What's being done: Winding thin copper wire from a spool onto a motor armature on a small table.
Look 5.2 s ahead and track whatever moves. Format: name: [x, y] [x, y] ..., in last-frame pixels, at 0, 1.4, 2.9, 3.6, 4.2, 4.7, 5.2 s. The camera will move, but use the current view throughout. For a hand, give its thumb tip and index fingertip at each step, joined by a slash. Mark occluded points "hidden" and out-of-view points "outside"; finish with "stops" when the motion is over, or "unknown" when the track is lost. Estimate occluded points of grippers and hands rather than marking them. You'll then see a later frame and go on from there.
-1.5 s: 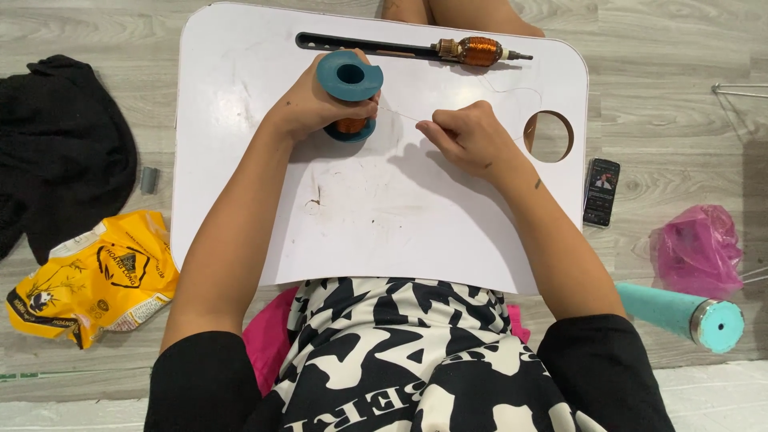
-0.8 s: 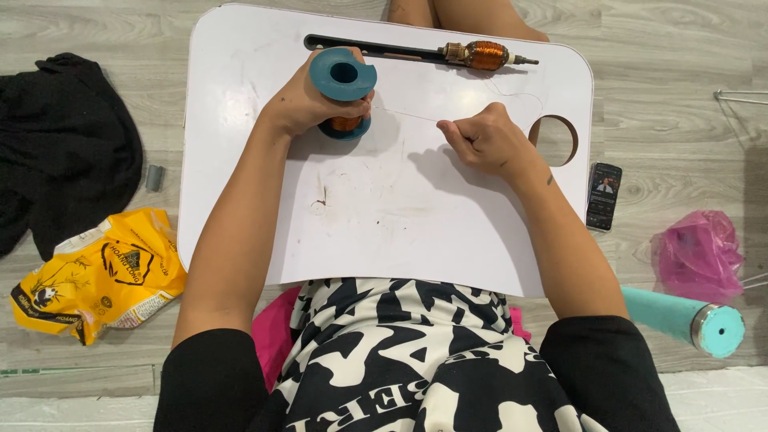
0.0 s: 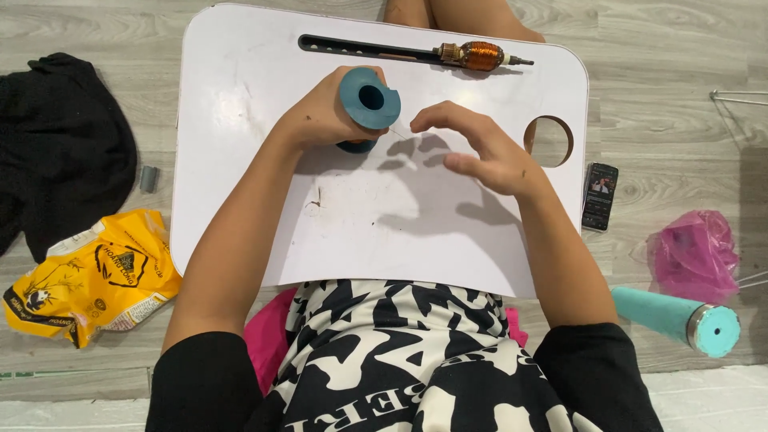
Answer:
teal spool of copper wire: [366, 108] [371, 120] [407, 114] [407, 129] [403, 81] [399, 98] [403, 100]
left hand: [385, 137]/[380, 107] [392, 150]/[386, 123] [382, 84]/[425, 81] [410, 120]/[412, 98] [405, 82]/[387, 43] [413, 121]/[418, 69] [419, 123]/[407, 102]
right hand: [444, 165]/[418, 131] [406, 146]/[406, 112] [439, 131]/[430, 115] [461, 111]/[452, 111] [407, 141]/[399, 140] [425, 112]/[421, 109] [478, 77]/[476, 48]

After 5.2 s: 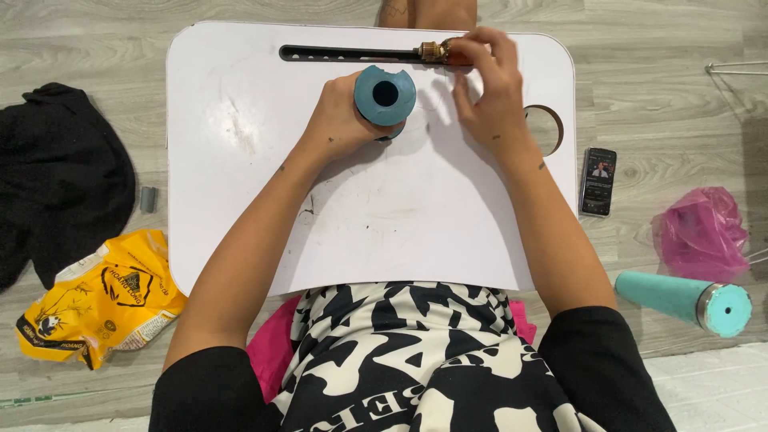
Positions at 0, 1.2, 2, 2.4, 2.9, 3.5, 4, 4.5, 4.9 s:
teal spool of copper wire: [384, 102] [286, 43] [156, 30] [154, 30] [14, 63] [196, 112] [325, 123] [348, 123] [369, 126]
copper-wound motor armature: [460, 52] [460, 60] [482, 55] [470, 54] [472, 52] [475, 42] stops
left hand: [402, 123]/[388, 104] [321, 51]/[300, 38] [173, 5]/[152, 10] [170, 9]/[141, 11] outside [235, 148]/[219, 111] [356, 142]/[340, 125] [368, 116]/[374, 79] [368, 126]/[376, 81]
right hand: [458, 74]/[452, 45] [482, 73]/[469, 54] [507, 69]/[494, 47] [493, 64]/[482, 34] [497, 68]/[483, 35] [422, 109]/[418, 49] [375, 135]/[375, 136] [398, 106]/[401, 108] [403, 97]/[400, 100]

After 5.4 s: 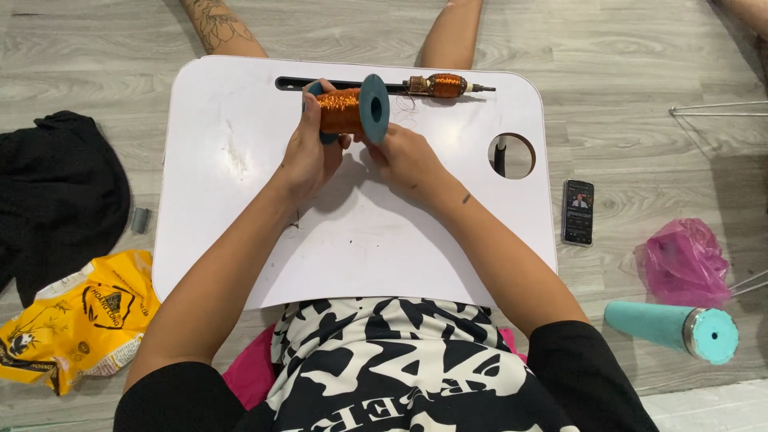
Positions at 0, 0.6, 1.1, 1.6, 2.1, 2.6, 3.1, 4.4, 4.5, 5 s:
teal spool of copper wire: [344, 110] [338, 122] [364, 160] [341, 120] [366, 156] [334, 108] [347, 149] [343, 123] stops
left hand: [300, 89]/[337, 88] [342, 104]/[332, 95] [365, 139]/[368, 136] [324, 101]/[326, 93] [373, 142]/[368, 133] [310, 88]/[316, 91] [361, 130]/[355, 118] [367, 133]/[343, 90] [372, 143]/[339, 84] [370, 140]/[354, 117]
right hand: [372, 143]/[365, 148] [354, 155]/[340, 146] [406, 111]/[391, 115] [352, 181]/[351, 179] [394, 128]/[390, 130] [363, 170]/[355, 166] [383, 133]/[365, 133] [371, 147]/[372, 146] [377, 142]/[378, 140] [408, 140]/[393, 98]

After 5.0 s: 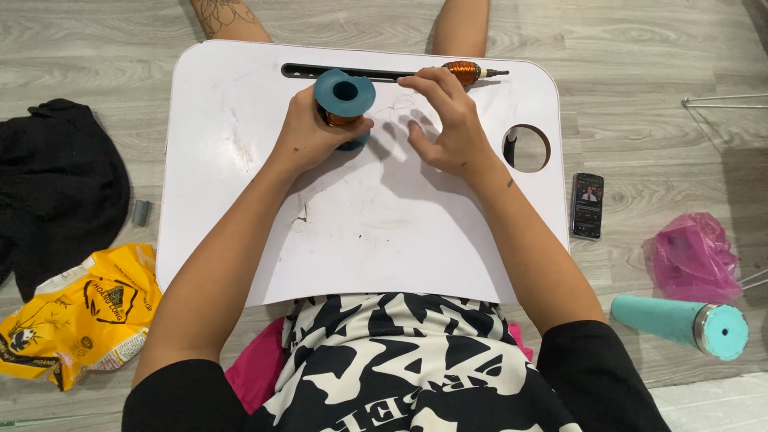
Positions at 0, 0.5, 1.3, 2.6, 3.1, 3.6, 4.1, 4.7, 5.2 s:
teal spool of copper wire: [344, 108] [347, 121] [351, 134] [372, 148] [373, 150] stops
left hand: [373, 127]/[357, 102] [376, 132]/[361, 117] [373, 154]/[383, 127] [382, 178]/[402, 148] [389, 178]/[386, 158] [388, 179]/[386, 161] [388, 180]/[388, 162] [385, 186]/[405, 154] [383, 183]/[400, 155]
right hand: [413, 127]/[400, 82] [405, 124]/[407, 118] [438, 105]/[428, 107] [431, 131]/[408, 121] [421, 129]/[414, 132] [423, 128]/[416, 129] [420, 134]/[417, 133] [429, 130]/[423, 131] [443, 136]/[434, 132]

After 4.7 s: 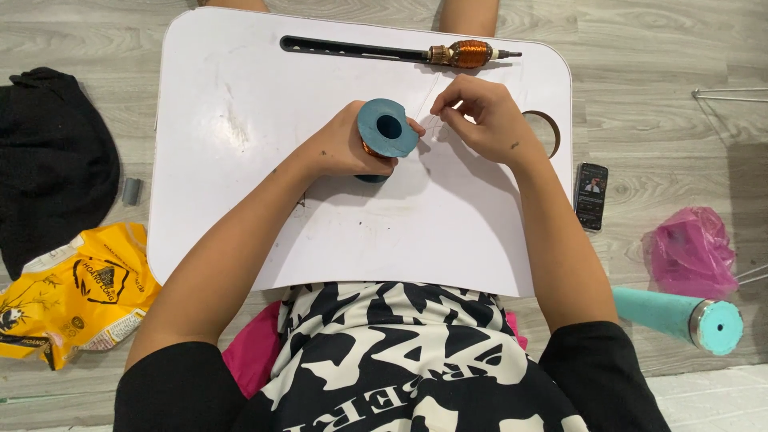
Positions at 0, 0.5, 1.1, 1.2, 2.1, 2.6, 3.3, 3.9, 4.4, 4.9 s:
right hand: [443, 113]/[437, 113] [457, 120]/[449, 115] [441, 108]/[433, 98] [441, 109]/[433, 100] [474, 86]/[446, 99] [450, 132]/[454, 125] [457, 123]/[458, 119] [453, 120]/[443, 122] [453, 114]/[451, 114] [462, 87]/[460, 81]

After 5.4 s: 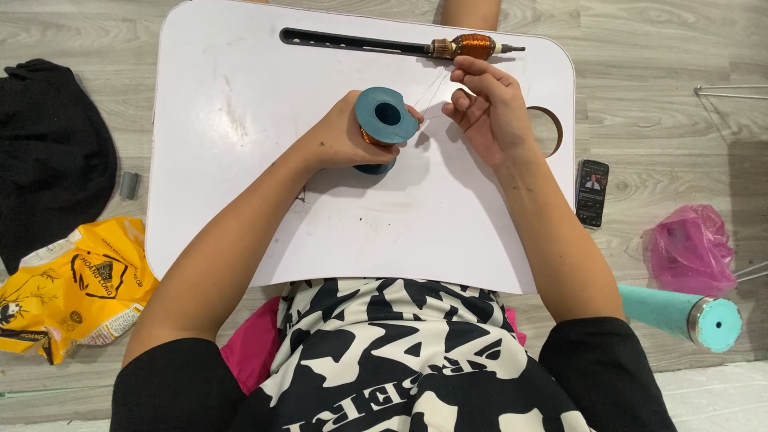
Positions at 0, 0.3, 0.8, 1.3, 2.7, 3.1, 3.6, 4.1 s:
teal spool of copper wire: [384, 127] [380, 125] [380, 123] [368, 108] [288, 59] [301, 72] [290, 67] [290, 67]
left hand: [397, 158]/[413, 125] [397, 151]/[413, 113] [399, 147]/[396, 129] [381, 137]/[377, 110] [323, 66]/[317, 53] [323, 101]/[317, 67] [280, 111]/[260, 19] [354, 99]/[349, 96]
right hand: [469, 79]/[458, 60] [475, 90]/[463, 62] [492, 71]/[480, 63] [458, 93]/[450, 85] [460, 93]/[447, 63] [444, 112]/[433, 112] [449, 114]/[442, 114] [447, 116]/[440, 110]

